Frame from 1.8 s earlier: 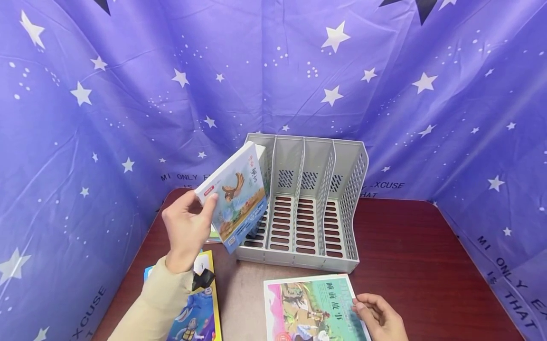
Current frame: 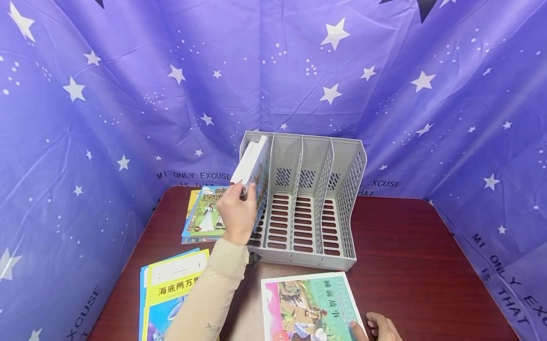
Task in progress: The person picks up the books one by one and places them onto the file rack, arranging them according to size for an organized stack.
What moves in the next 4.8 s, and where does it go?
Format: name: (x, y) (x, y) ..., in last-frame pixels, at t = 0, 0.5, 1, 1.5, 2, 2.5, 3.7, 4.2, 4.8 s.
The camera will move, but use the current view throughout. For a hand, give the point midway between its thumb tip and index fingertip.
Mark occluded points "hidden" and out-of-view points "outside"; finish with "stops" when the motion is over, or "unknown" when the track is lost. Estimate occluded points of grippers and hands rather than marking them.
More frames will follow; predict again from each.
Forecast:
green and pink storybook: (312, 314) (312, 314) (312, 314) (312, 314) (312, 314) (312, 314) (315, 311) (327, 304) (334, 291)
left hand: (257, 183) (262, 181) (266, 183) (265, 190) (257, 195) (259, 199) (286, 239) (294, 254) (298, 259)
right hand: (369, 323) (369, 324) (369, 326) (369, 334) (358, 339) (360, 335) (363, 325) (378, 305) (374, 287)

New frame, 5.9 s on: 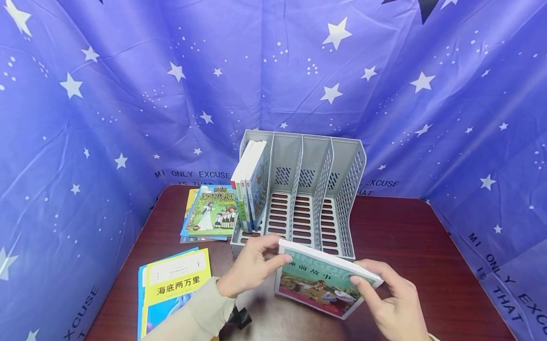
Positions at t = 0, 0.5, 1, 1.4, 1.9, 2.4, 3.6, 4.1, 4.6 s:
green and pink storybook: (322, 281) (322, 279) (319, 274) (315, 277) (310, 274) (273, 230) (243, 201) (254, 190) (258, 183)
left hand: (295, 260) (297, 260) (293, 255) (286, 261) (284, 258) (247, 226) (229, 194) (247, 184) (257, 179)
right hand: (362, 274) (364, 277) (353, 281) (353, 282) (347, 278) (351, 276) (357, 279) (353, 281) (350, 284)

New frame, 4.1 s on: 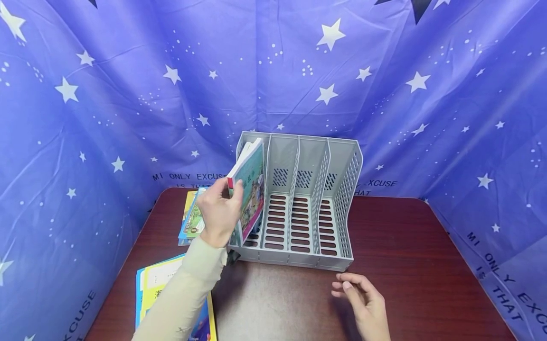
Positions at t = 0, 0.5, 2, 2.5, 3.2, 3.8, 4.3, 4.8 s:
green and pink storybook: (250, 191) (255, 185) (261, 181) (261, 182) (259, 182) (259, 184) stops
left hand: (243, 185) (253, 180) (267, 182) (265, 196) (263, 197) (262, 196) (259, 204) (266, 226)
right hand: (351, 282) (347, 285) (339, 292) (344, 295) (342, 294) (343, 297) (330, 295) (288, 292)

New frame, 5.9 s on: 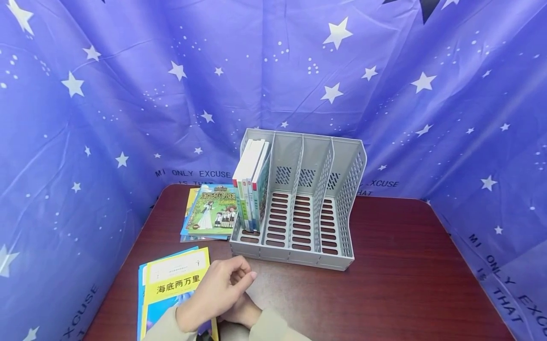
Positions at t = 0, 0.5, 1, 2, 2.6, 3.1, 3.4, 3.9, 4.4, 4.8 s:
yellow book with ocean cover: (178, 303) hidden hidden (250, 276) (269, 273) (275, 274) (277, 276) (278, 278) stops
left hand: (260, 280) (262, 284) (259, 285) (245, 270) (239, 249) (247, 244) (246, 237) (255, 234) (258, 243) (265, 249)

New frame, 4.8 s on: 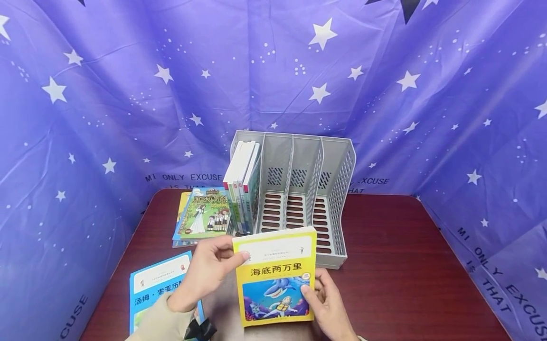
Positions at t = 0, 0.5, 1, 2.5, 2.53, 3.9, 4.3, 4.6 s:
yellow book with ocean cover: (275, 279) (282, 266) (277, 232) (262, 191) (263, 191) (271, 173) (273, 178) (272, 177)
left hand: (257, 251) (260, 245) (253, 221) (251, 189) (253, 189) (271, 173) (274, 177) (273, 179)
right hand: (310, 283) (316, 279) (327, 275) (303, 286) (300, 287) (274, 307) (276, 308) (277, 309)

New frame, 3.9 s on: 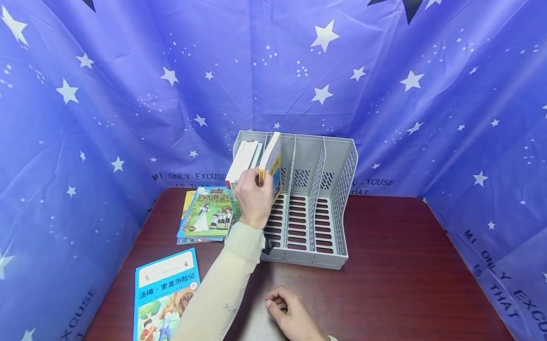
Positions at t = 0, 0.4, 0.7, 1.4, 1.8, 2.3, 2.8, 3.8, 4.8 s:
yellow book with ocean cover: (272, 172) (274, 178) (274, 177) (274, 181) (277, 182) (274, 183) (274, 189) stops
left hand: (272, 172) (275, 176) (274, 178) (273, 182) (274, 181) (275, 195) (235, 247) (154, 299) (148, 288)
right hand: (273, 305) (275, 306) (276, 307) (279, 310) (272, 309) (251, 306) (249, 301) (261, 291) (264, 290)

